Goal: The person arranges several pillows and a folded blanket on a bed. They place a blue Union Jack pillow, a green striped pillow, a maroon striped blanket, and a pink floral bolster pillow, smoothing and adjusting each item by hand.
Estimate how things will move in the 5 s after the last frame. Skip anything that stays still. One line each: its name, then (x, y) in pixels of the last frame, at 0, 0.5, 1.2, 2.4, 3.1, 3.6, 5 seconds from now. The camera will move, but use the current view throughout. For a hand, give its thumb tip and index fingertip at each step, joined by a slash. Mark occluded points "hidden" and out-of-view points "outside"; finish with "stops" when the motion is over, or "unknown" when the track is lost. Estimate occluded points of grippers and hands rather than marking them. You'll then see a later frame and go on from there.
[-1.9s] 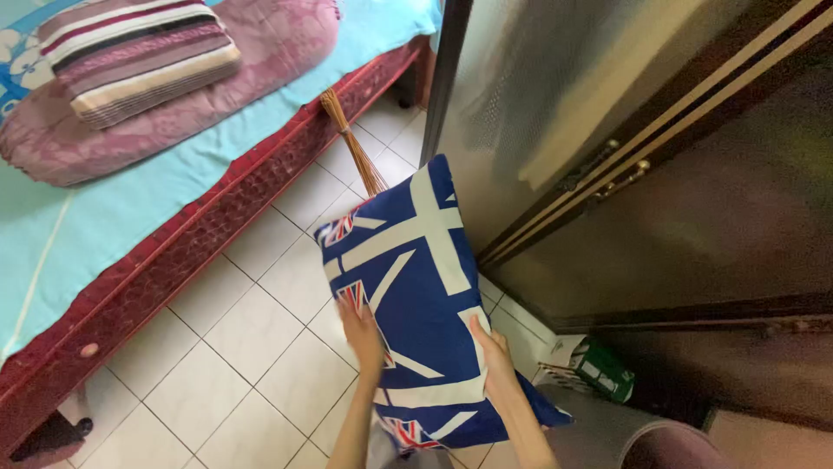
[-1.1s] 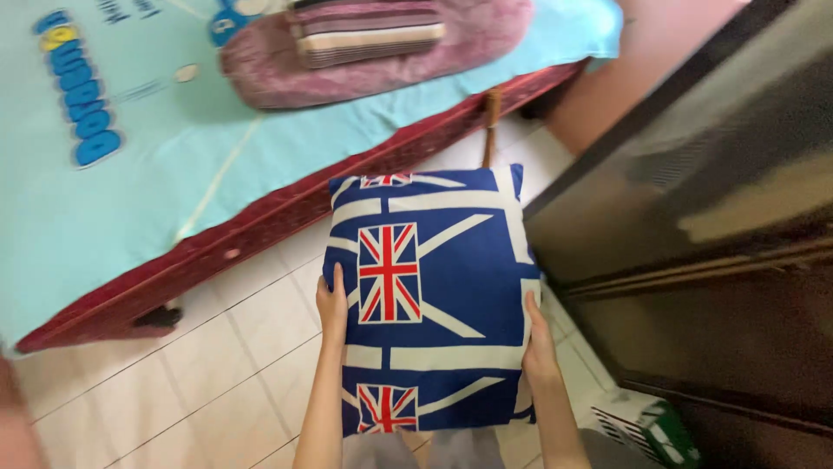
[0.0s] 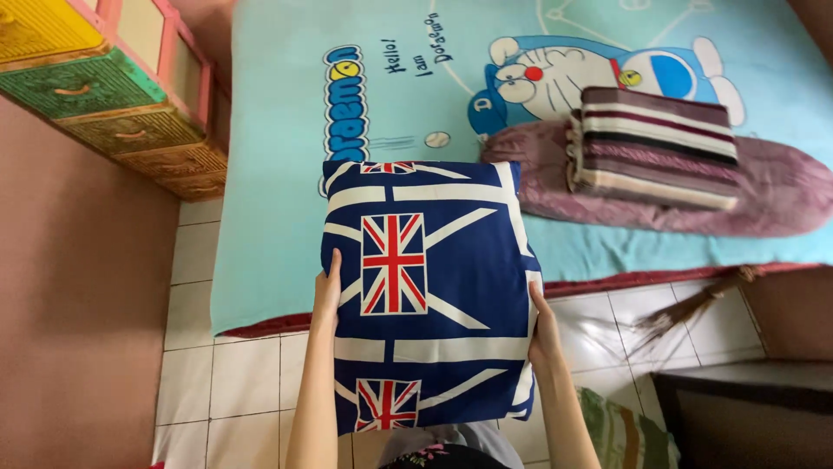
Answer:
blue Union Jack pillow: (429, 297) (383, 202) (381, 193) (381, 196) (379, 193) (373, 177) (377, 194)
left hand: (345, 232)/(337, 258) (297, 150)/(301, 174) (289, 231)/(296, 242) (292, 214)/(297, 230) (323, 120)/(324, 149) (319, 67)/(332, 108) (315, 127)/(312, 137)
right hand: (532, 273)/(505, 291) (481, 195)/(461, 216) (443, 260)/(447, 276) (452, 264)/(458, 284) (459, 157)/(463, 181) (473, 141)/(470, 154) (463, 141)/(466, 160)

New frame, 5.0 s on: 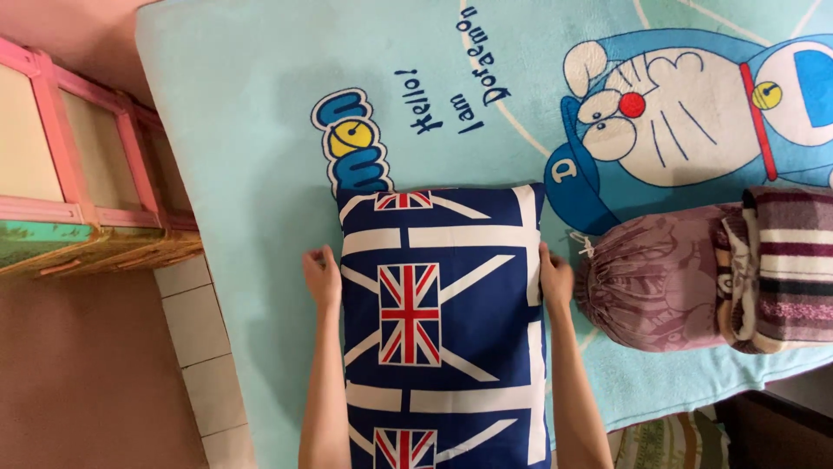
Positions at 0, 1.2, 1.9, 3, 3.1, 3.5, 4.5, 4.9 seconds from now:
left hand: (326, 245)/(323, 252) (398, 285)/(388, 259) (365, 372)/(354, 359) (451, 421)/(442, 399) (434, 407)/(427, 381) (388, 370)/(368, 358) (408, 227)/(408, 206) (359, 275)/(343, 258)
right hand: (541, 242)/(541, 255) (505, 291)/(513, 265) (508, 364)/(521, 340) (456, 409)/(465, 389) (460, 408)/(461, 385) (516, 375)/(535, 355) (467, 227)/(464, 204) (519, 268)/(534, 245)

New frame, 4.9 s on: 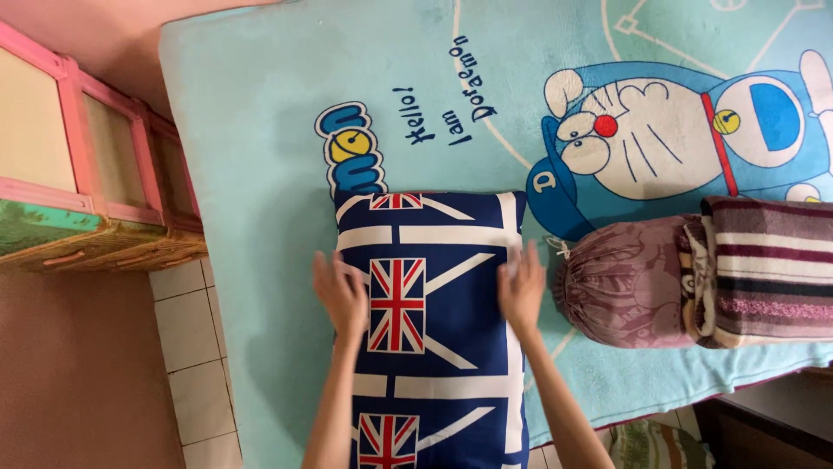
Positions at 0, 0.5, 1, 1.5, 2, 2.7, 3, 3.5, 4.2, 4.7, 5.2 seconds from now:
blue Union Jack pillow: (429, 341) (428, 334) (416, 371) outside outside outside outside outside (141, 225) (283, 145) (301, 150)
left hand: (352, 268)/(338, 253) (346, 301)/(333, 300) (331, 337)/(340, 336) (239, 421)/(264, 399) (187, 465)/(224, 431) (75, 451)/(128, 421) outside/(40, 423) outside (28, 189)/(104, 204) (200, 133)/(216, 141) (201, 64)/(216, 80)
right hand: (501, 267)/(515, 246) (512, 311)/(524, 303) (505, 339)/(502, 338) (453, 435)/(451, 427) (427, 453)/(426, 442) (318, 438)/(322, 435) (242, 429)/(248, 429) (207, 380)/(215, 384) (306, 197)/(323, 204) (397, 136)/(411, 126) (395, 79)/(409, 98)

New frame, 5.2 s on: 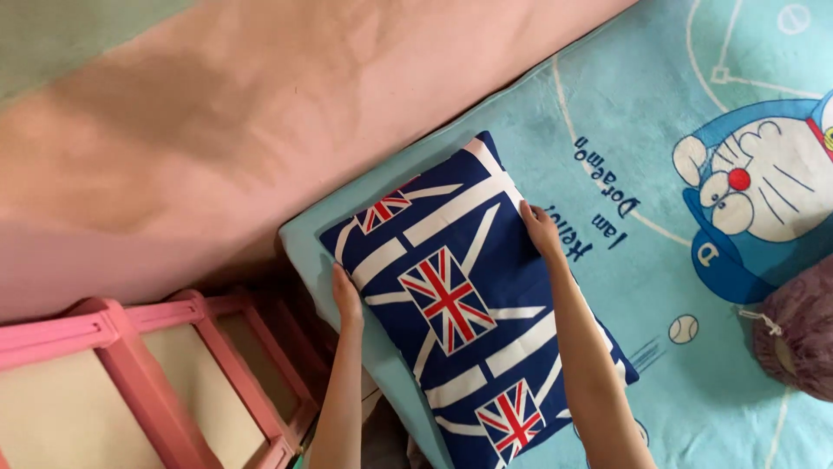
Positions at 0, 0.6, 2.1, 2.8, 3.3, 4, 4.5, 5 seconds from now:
blue Union Jack pillow: (479, 315) (473, 301) (473, 301) (473, 301) (460, 297) (458, 297) (467, 301) (467, 301)
left hand: (335, 258)/(336, 258) (374, 235)/(351, 221) (385, 293)/(358, 281) (427, 354)/(403, 340) (434, 423)/(433, 422) (454, 458)/(448, 452) (458, 429)/(438, 413) (448, 412)/(429, 389)
right hand: (521, 199)/(526, 205) (474, 195)/(481, 165) (546, 263)/(558, 249) (575, 331)/(585, 313) (600, 351)/(611, 352) (617, 364)/(626, 348) (584, 347)/(608, 337) (554, 348)/(576, 329)

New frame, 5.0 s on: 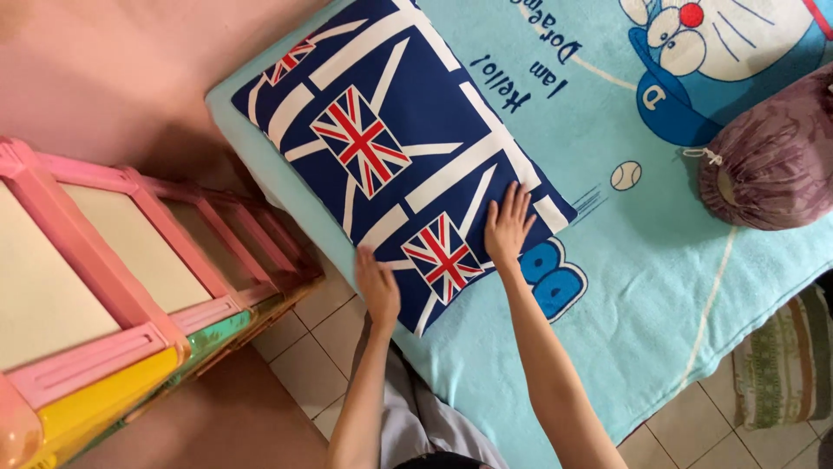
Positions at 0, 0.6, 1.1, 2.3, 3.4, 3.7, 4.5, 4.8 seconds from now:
left hand: (385, 263)/(369, 247) (423, 145)/(413, 113) (272, 138)/(246, 139) (285, 113)/(256, 94) (419, 202)/(408, 173) (374, 215)/(351, 201) (406, 262)/(373, 250) (398, 285)/(376, 290)
right hand: (492, 202)/(514, 181) (429, 151)/(442, 121) (497, 145)/(515, 139) (394, 64)/(405, 31) (443, 172)/(452, 145) (515, 194)/(532, 180) (504, 223)/(520, 200) (538, 224)/(551, 209)

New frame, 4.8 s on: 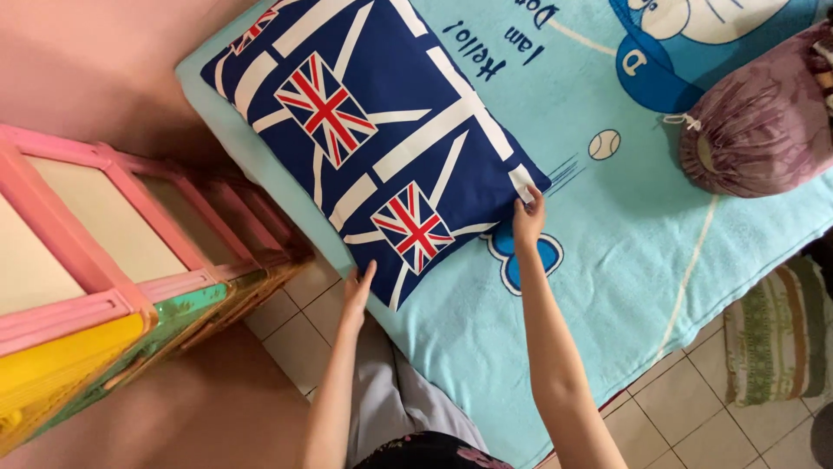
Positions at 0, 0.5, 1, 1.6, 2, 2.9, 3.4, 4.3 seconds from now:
left hand: (375, 261)/(356, 268) (392, 304)/(387, 302) (359, 271)/(346, 260) (383, 278)/(366, 254) (368, 357)/(351, 325) outside/(399, 453) outside outside
right hand: (519, 201)/(531, 185) (532, 209)/(542, 183) (529, 226)/(545, 207) (456, 279)/(457, 254) (421, 322)/(418, 297) outside/(462, 462) outside outside

